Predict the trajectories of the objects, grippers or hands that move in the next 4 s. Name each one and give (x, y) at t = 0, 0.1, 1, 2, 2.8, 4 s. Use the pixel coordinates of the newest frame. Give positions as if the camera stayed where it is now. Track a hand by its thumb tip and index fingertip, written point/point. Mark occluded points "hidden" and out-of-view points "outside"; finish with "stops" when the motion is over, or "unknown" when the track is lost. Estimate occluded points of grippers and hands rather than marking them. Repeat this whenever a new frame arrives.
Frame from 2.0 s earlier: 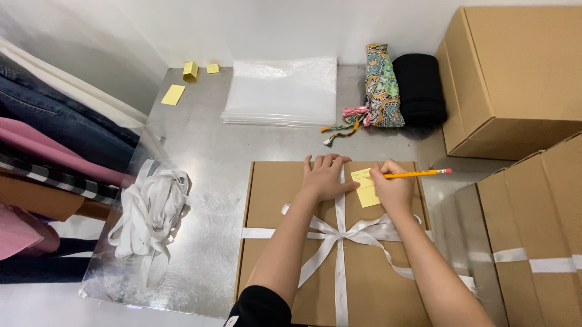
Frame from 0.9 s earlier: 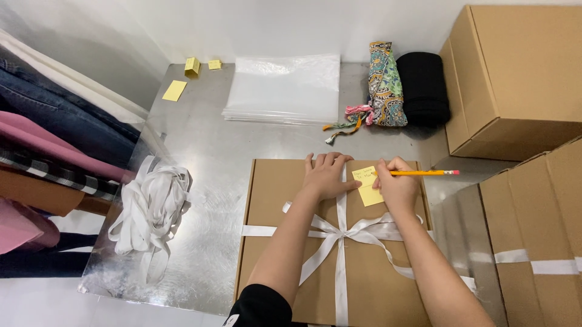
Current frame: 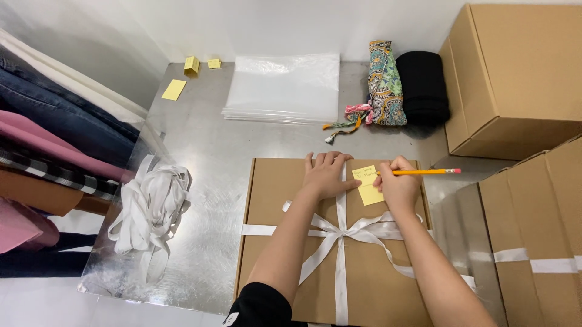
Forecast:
yellow pencil: (421, 172) (423, 171) (358, 166) (190, 207) (189, 224) (189, 224)
yellow sticky note with handwriting: (366, 175) (366, 175) (364, 173) (364, 173) (371, 174) (381, 180)
left hand: (360, 182)/(350, 160) (360, 181)/(350, 160) (360, 171)/(355, 170) (200, 212)/(186, 205) (366, 186)/(358, 167) (365, 195)/(374, 181)
right hand: (384, 166)/(384, 177) (385, 166)/(386, 176) (371, 159)/(374, 141) (379, 161)/(373, 150) (384, 174)/(396, 159) (383, 187)/(383, 185)

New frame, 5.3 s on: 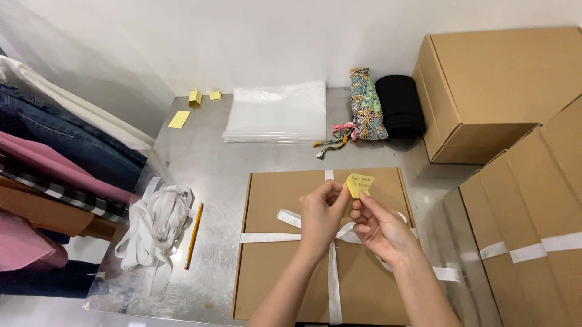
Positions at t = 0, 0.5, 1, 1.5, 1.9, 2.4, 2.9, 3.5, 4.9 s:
yellow sticky note with handwriting: (361, 184) (357, 187) (351, 192) (355, 184) (351, 195) (350, 198) (356, 197) (352, 191) (347, 189)
yellow sticky note pad: (355, 188) (348, 190) (282, 170) (228, 230) stops
left hand: (349, 188)/(352, 192) (342, 191)/(341, 194) (276, 159)/(273, 168) (219, 229)/(212, 221) (320, 200)/(314, 183) (336, 195)/(335, 190) (343, 195)/(343, 192) (334, 204)/(331, 201) (335, 207)/(335, 188)
right hand: (362, 194)/(358, 198) (358, 197)/(353, 199) (350, 204)/(346, 197) (352, 194)/(355, 185) (349, 203)/(352, 196) (365, 194)/(364, 187) (366, 188)/(365, 182) (359, 185)/(361, 184) (350, 181)/(361, 177)

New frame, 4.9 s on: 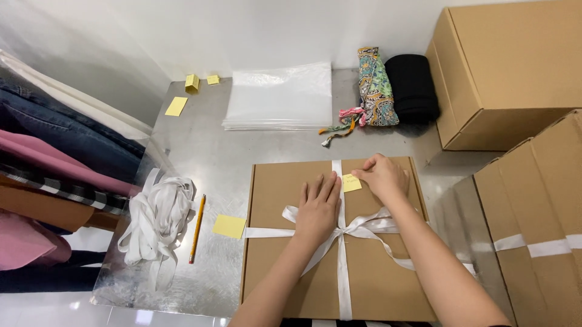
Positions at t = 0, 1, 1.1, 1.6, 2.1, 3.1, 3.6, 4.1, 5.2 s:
yellow sticky note with handwriting: (351, 183) (350, 180) (351, 180) (352, 179) (351, 177) (315, 119) (290, 111) (275, 108) (347, 186)
cardboard box with white ribbon bow: (339, 233) (339, 233) (339, 233) (339, 233) (342, 230) (310, 178) (277, 166) (267, 166) (339, 207)
left hand: (338, 202)/(339, 181) (339, 199)/(345, 187) (337, 199)/(344, 187) (276, 215)/(268, 196) (241, 231)/(259, 239) (196, 193)/(203, 187) (162, 154)/(179, 155) (143, 150)/(173, 151) (239, 259)/(251, 242)
right hand: (354, 174)/(366, 170) (357, 175)/(365, 169) (357, 176)/(364, 169) (414, 175)/(417, 164) (450, 233)/(437, 232) (409, 169)/(398, 181) (370, 177)/(358, 181) (357, 180)/(349, 184) (431, 218)/(416, 221)

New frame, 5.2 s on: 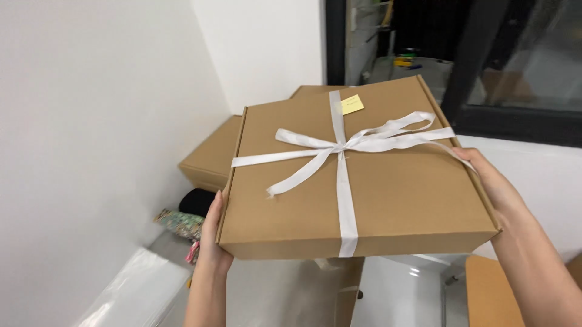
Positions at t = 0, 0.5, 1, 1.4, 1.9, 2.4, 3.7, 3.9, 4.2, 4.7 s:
yellow sticky note with handwriting: (351, 104) outside hidden hidden hidden hidden hidden hidden hidden hidden
cardboard box with white ribbon bow: (344, 159) (567, 11) hidden hidden outside stops
clear plastic bag: hidden hidden hidden hidden hidden hidden (289, 95) (289, 97) (281, 93) (323, 182)
clear plastic bag: hidden hidden hidden hidden hidden hidden hidden hidden (292, 120) (337, 208)
left hand: (220, 193)/(238, 183) (324, 53)/(343, 56) outside outside (453, 201)/(441, 176) (338, 204)/(346, 186) (299, 135)/(307, 124) (298, 134)/(303, 123) (297, 115)/(302, 113) (318, 182)/(320, 177)
right hand: (453, 152)/(435, 165) outside unknown

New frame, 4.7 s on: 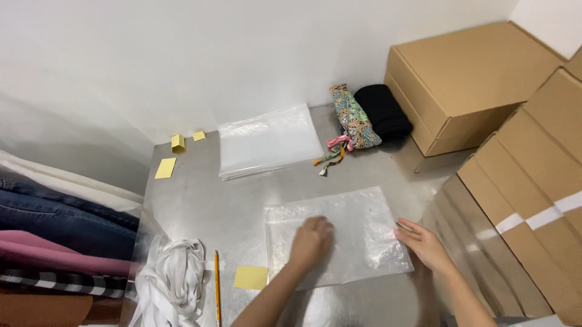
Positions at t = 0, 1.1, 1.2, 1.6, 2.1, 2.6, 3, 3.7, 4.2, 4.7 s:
clear plastic bag: (336, 236) (372, 280) (364, 271) (336, 245) (304, 235) (327, 228) (329, 228) (326, 228) (327, 231) (329, 218)
clear plastic bag: (336, 233) (408, 259) (415, 243) (425, 254) (308, 139) (298, 163) (286, 179) stops
left hand: (329, 234)/(329, 227) (367, 256)/(363, 258) (350, 237)/(353, 253) (304, 239)/(306, 240) (333, 276)/(336, 272) (383, 249)/(366, 240) (336, 276)/(326, 260) (302, 293)/(306, 281) (299, 287)/(302, 274) (318, 268)/(317, 250)
right hand: (395, 232)/(397, 219) (369, 242)/(365, 247) (378, 249)/(367, 250) (414, 224)/(401, 233) (353, 130)/(347, 133) (320, 153)/(312, 134) (416, 226)/(409, 229) (410, 237)/(407, 234) (340, 264)/(320, 268) (325, 275)/(319, 257)

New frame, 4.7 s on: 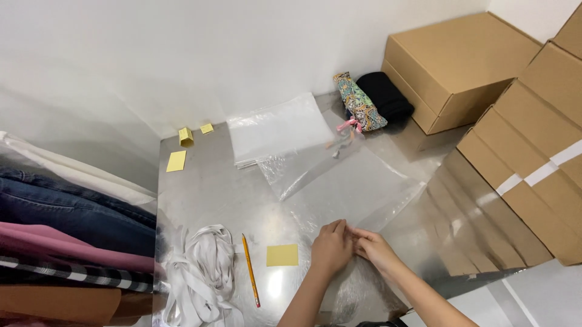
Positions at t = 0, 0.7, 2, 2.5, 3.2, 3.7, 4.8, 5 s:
clear plastic bag: (350, 191) (351, 197) (334, 197) (324, 202) (324, 202) (324, 202) (328, 196) (327, 196)
folded black garment: (386, 97) (386, 97) (386, 97) (381, 98) (395, 111) (420, 185) (414, 236) (416, 240)
left hand: (347, 236)/(343, 221) (319, 202)/(319, 186) (326, 236)/(318, 209) (333, 225)/(323, 202) (335, 216)/(323, 198) (400, 204)/(378, 179) (323, 240)/(332, 231) (325, 236)/(333, 224)
right hand: (356, 241)/(346, 227) (331, 191)/(327, 171) (353, 233)/(350, 238) (394, 102)/(403, 98) (397, 120)/(415, 113) (429, 197)/(439, 186) (425, 229)/(414, 229) (424, 238)/(427, 223)

